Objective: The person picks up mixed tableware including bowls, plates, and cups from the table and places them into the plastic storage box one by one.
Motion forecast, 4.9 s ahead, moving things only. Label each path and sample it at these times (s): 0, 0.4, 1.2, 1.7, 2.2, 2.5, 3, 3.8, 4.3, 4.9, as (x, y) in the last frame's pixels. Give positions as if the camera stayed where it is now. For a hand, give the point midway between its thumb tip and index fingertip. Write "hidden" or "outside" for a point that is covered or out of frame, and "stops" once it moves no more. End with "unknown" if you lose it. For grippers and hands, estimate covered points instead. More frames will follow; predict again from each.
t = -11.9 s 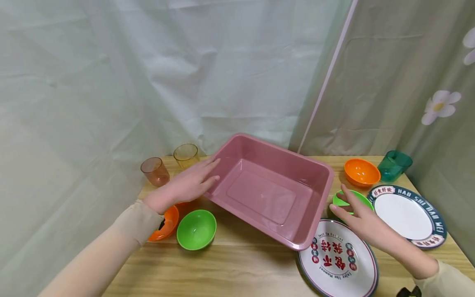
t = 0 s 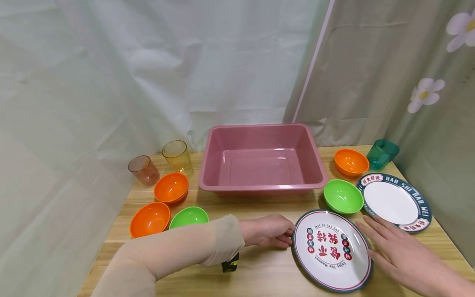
white plate with red Chinese characters: (332, 250) (331, 250) (318, 247) (309, 246) (293, 215) (276, 191) (264, 183) (264, 188) (262, 187) (257, 165)
left hand: (289, 234) (292, 236) (283, 227) (272, 222) (252, 195) (236, 177) (224, 171) (225, 175) (218, 168) (203, 188)
right hand: (352, 239) (349, 238) (345, 230) (352, 219) (348, 211) (330, 199) (302, 170) (287, 184) (285, 184) (276, 163)

